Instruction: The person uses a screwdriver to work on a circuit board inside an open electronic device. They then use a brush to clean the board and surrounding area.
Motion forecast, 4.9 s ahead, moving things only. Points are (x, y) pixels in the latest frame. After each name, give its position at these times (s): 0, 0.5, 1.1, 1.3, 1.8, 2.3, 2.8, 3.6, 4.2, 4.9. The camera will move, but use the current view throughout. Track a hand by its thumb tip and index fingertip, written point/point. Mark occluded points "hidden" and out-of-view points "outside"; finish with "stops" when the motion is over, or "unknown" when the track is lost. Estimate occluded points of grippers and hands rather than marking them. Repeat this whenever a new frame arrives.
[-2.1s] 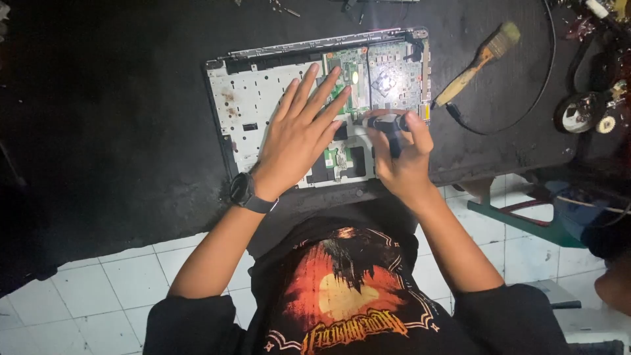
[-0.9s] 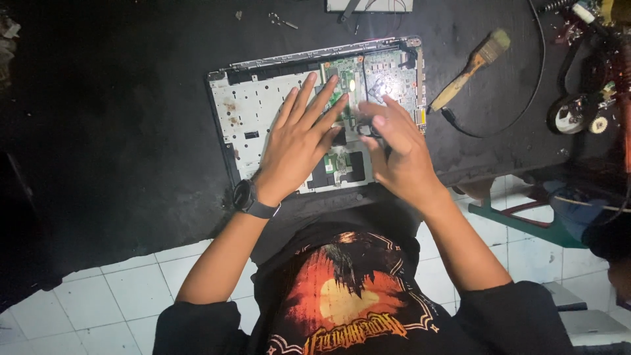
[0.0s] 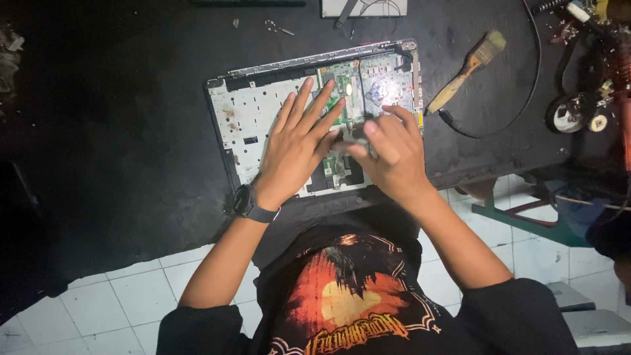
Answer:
black and white screwdriver: (365, 131) (361, 132) (392, 129) (441, 74) (414, 59) (407, 63) stops
left hand: (339, 133)/(349, 100) (337, 134)/(349, 101) (339, 131)/(349, 101) (339, 134)/(348, 99) (343, 106)/(341, 64) (344, 113)/(352, 72) (351, 118)/(351, 70) (352, 117)/(352, 71) (352, 116)/(357, 73) (353, 115)/(350, 75)
right hand: (351, 140)/(364, 124) (359, 137)/(351, 132) (370, 128)/(403, 104) (416, 74)/(427, 68) (391, 58)/(392, 60) (384, 62)/(388, 62) (387, 62)/(385, 59) (385, 61)/(382, 79) (385, 62)/(386, 68) (385, 61)/(382, 76)

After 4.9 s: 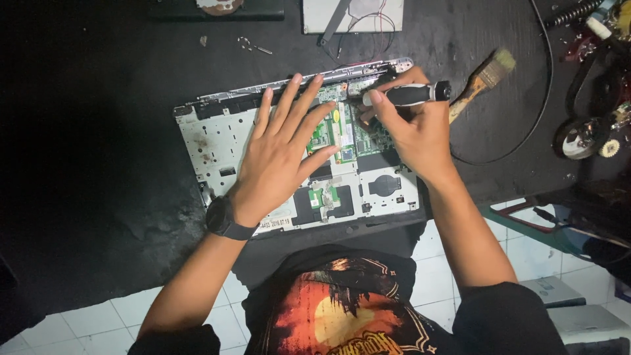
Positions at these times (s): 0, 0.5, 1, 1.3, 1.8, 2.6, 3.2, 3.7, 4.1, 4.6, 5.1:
right hand: (375, 93)/(372, 106) (376, 92)/(375, 97) (374, 92)/(376, 99) (373, 92)/(374, 99) (375, 91)/(377, 96) (376, 92)/(376, 95) (378, 91)/(379, 93) (378, 89)/(379, 92) (375, 91)/(377, 96) (376, 90)/(376, 95) (381, 91)/(382, 95)

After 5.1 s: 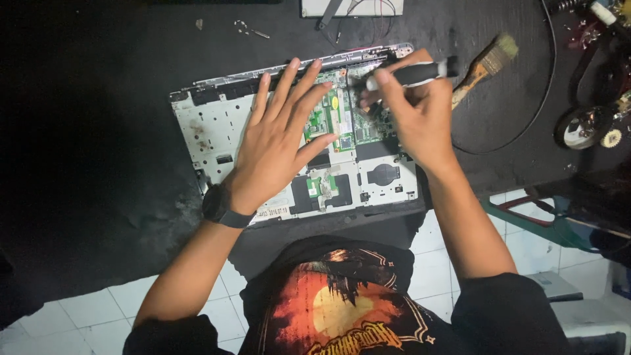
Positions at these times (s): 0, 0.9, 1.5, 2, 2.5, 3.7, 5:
black and white screwdriver: (406, 76) (436, 67) (436, 67) (436, 68) (435, 68) (406, 86) (400, 81)
left hand: (338, 136)/(332, 84) (322, 82)/(321, 90) (294, 85)/(323, 87) (332, 91)/(325, 98) (339, 97)/(332, 88) (288, 125)/(277, 125) (272, 112)/(280, 117)
right hand: (379, 75)/(380, 80) (415, 60)/(413, 67) (415, 60)/(413, 68) (416, 62)/(411, 68) (414, 62)/(409, 69) (378, 85)/(383, 86) (370, 81)/(378, 85)

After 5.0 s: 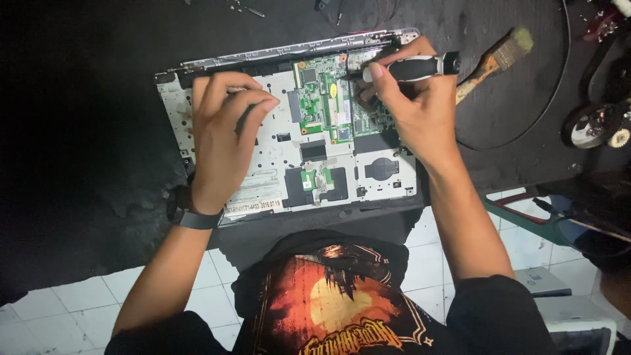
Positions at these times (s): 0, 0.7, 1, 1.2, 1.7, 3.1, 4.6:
left hand: (266, 99)/(275, 104) (294, 114)/(283, 107) (289, 110)/(279, 113) (285, 108)/(275, 109) (269, 102)/(264, 107) (335, 100)/(330, 62) (336, 100)/(328, 64)

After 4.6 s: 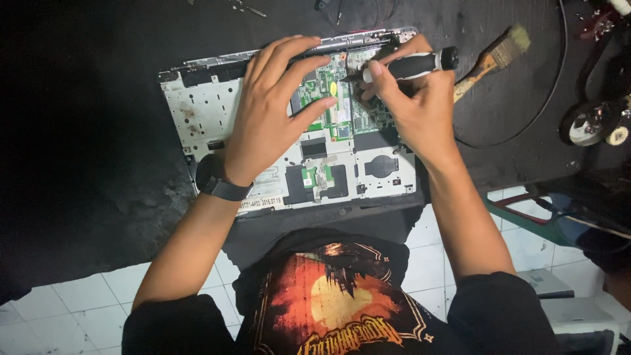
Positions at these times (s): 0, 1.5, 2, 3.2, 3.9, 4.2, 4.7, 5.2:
black and white screwdriver: (404, 67) (424, 60) (426, 60) (406, 67) stops
left hand: (336, 97)/(328, 62) (345, 82)/(334, 81) (294, 42)/(277, 49) (324, 103)/(328, 82) (329, 109)/(331, 88) stops
right hand: (372, 66)/(375, 74) (396, 56)/(399, 63) (397, 54)/(401, 61) (374, 65)/(378, 75) (372, 64)/(377, 74) (370, 66)/(373, 80) (373, 64)/(378, 72) (373, 66)/(375, 71)

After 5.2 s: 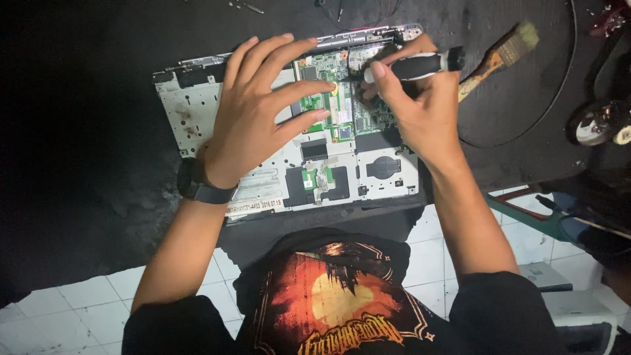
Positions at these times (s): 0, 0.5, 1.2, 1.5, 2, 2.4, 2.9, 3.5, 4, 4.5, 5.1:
right hand: (375, 66)/(377, 72) (376, 64)/(383, 74) (374, 65)/(376, 81) (375, 65)/(381, 71) (374, 68)/(377, 81) (374, 66)/(376, 85) (374, 67)/(377, 80) (377, 64)/(381, 78) (376, 64)/(382, 78) (376, 65)/(378, 83) (376, 68)/(381, 74)

